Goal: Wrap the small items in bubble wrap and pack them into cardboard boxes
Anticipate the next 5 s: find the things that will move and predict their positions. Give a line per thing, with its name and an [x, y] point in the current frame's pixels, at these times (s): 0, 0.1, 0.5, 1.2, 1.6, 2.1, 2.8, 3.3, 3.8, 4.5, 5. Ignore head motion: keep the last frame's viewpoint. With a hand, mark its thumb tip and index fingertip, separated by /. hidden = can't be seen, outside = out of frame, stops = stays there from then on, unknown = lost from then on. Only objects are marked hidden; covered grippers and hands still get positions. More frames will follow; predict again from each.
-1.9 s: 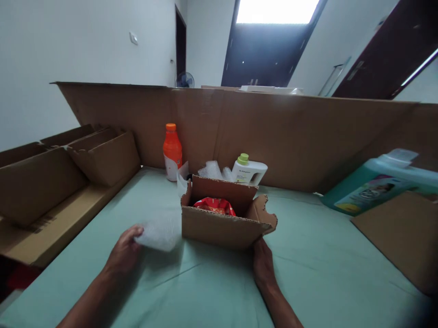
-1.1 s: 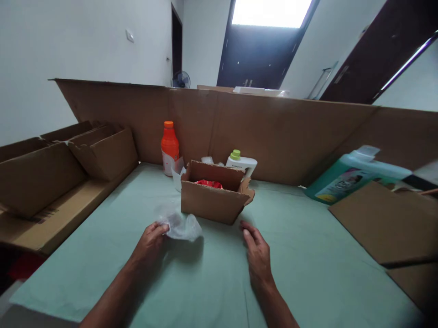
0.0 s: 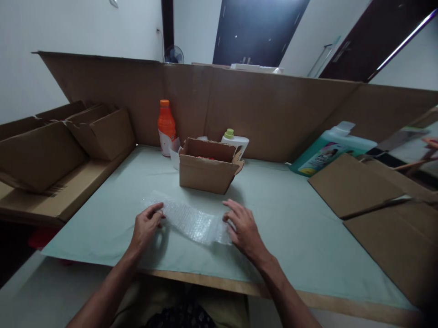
bubble wrap strip: [192, 221] [194, 221] [198, 226] [204, 229] [204, 229] [200, 228] [206, 257] [202, 229] [201, 227] [199, 229] [200, 235]
left hand: [167, 211]/[165, 205] [168, 217]/[165, 209] [173, 226]/[175, 215] [184, 181]/[178, 170] [186, 182]/[185, 170] [160, 221]/[159, 209] [193, 199]/[195, 186] [191, 258]/[191, 233] [189, 236]/[190, 217] [188, 246]/[194, 232] [187, 248]/[193, 236]
right hand: [230, 226]/[219, 223] [242, 228]/[230, 225] [240, 228]/[233, 219] [228, 197]/[231, 187] [225, 186]/[225, 180] [243, 228]/[239, 220] [228, 292]/[221, 268] [223, 255]/[215, 247] [214, 264]/[207, 248] [212, 252]/[208, 241] [208, 252]/[204, 242]

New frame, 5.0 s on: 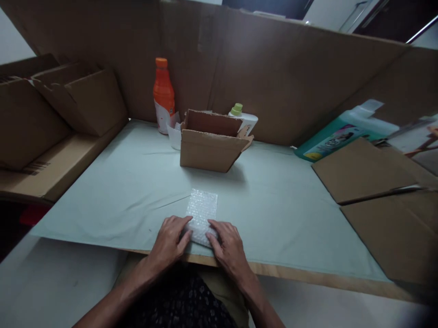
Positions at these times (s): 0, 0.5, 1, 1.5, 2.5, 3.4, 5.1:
cardboard box with red snack packets: [211, 143] [211, 143] [211, 143] [211, 143] [216, 138] [175, 167] [391, 160]
bubble wrap strip: [201, 219] [202, 224] [201, 223] [224, 220] hidden [206, 162] hidden
left hand: [188, 230]/[193, 219] [191, 234]/[198, 221] [194, 225]/[191, 214] [205, 207]/[201, 190] [200, 146]/[208, 146] [155, 178]/[150, 175] [249, 208]/[254, 203]
right hand: [209, 234]/[205, 225] [208, 236]/[205, 226] [209, 228]/[205, 221] [228, 221]/[222, 222] [220, 135]/[224, 135] [209, 183]/[208, 171] [330, 187]/[382, 192]

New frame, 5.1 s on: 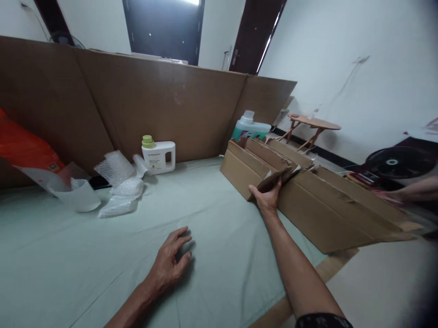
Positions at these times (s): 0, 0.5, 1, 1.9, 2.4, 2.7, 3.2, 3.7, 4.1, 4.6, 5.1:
cardboard box with rice cracker packet: outside outside outside outside [30, 306] [51, 304] [70, 296] [82, 236] [98, 211] stops
bubble wrap strip: [77, 191] [77, 191] [77, 191] [77, 191] [77, 191] [74, 188] [191, 217] [191, 217] [189, 215] [164, 287] outside
left hand: [187, 252]/[192, 240] [189, 251]/[195, 239] [79, 263]/[85, 249] outside outside outside outside [54, 283]/[50, 270] [69, 257]/[56, 238] outside/[84, 302] outside

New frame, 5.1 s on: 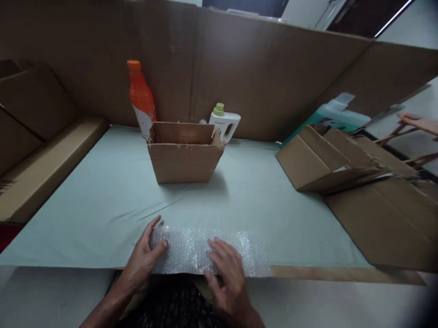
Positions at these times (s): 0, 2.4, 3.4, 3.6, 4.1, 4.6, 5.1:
bubble wrap strip: [205, 252] [190, 253] [187, 228] [188, 226] [189, 231] [181, 239] [183, 241]
left hand: [166, 236]/[159, 217] [183, 235]/[189, 217] [176, 251]/[181, 237] [178, 241]/[181, 227] [179, 233]/[181, 220] [176, 238]/[169, 220] [184, 247]/[173, 215]
right hand: [213, 267]/[211, 250] [195, 307]/[187, 281] [197, 247]/[191, 241] [199, 254]/[194, 246] [195, 249]/[191, 238] [189, 243]/[184, 237] [191, 249]/[192, 223]

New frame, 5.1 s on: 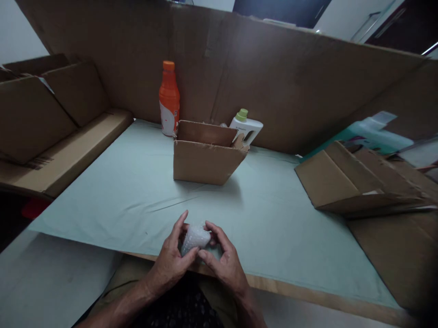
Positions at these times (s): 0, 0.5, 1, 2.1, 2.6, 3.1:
cardboard box with rice cracker packet: [207, 155] [207, 155] [213, 156] [212, 154] [212, 154] [177, 165]
bubble wrap strip: [195, 240] [214, 237] [282, 180] [193, 145] [193, 142] [193, 142]
left hand: [194, 245]/[186, 213] [197, 228]/[201, 198] [185, 160]/[192, 157] [190, 155]/[197, 153] [182, 163]/[170, 141] [159, 180]/[151, 169]
right hand: [202, 249]/[205, 223] [217, 242]/[216, 238] [285, 184]/[292, 177] [198, 145]/[193, 145] [250, 159]/[255, 150] [206, 187]/[212, 174]

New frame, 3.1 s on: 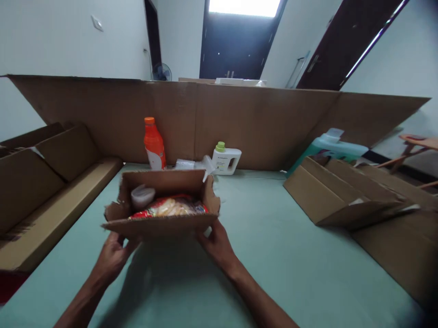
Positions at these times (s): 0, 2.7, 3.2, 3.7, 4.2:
cardboard box with rice cracker packet: [164, 208] hidden hidden hidden [360, 234]
cardboard box with red and pink packets: [26, 187] [26, 187] outside [93, 228] [181, 212]
left hand: [146, 229]/[140, 215] [183, 272]/[188, 257] outside [50, 255]/[50, 255] [148, 215]/[150, 218]
right hand: [196, 228]/[201, 212] [199, 259]/[190, 246] unknown

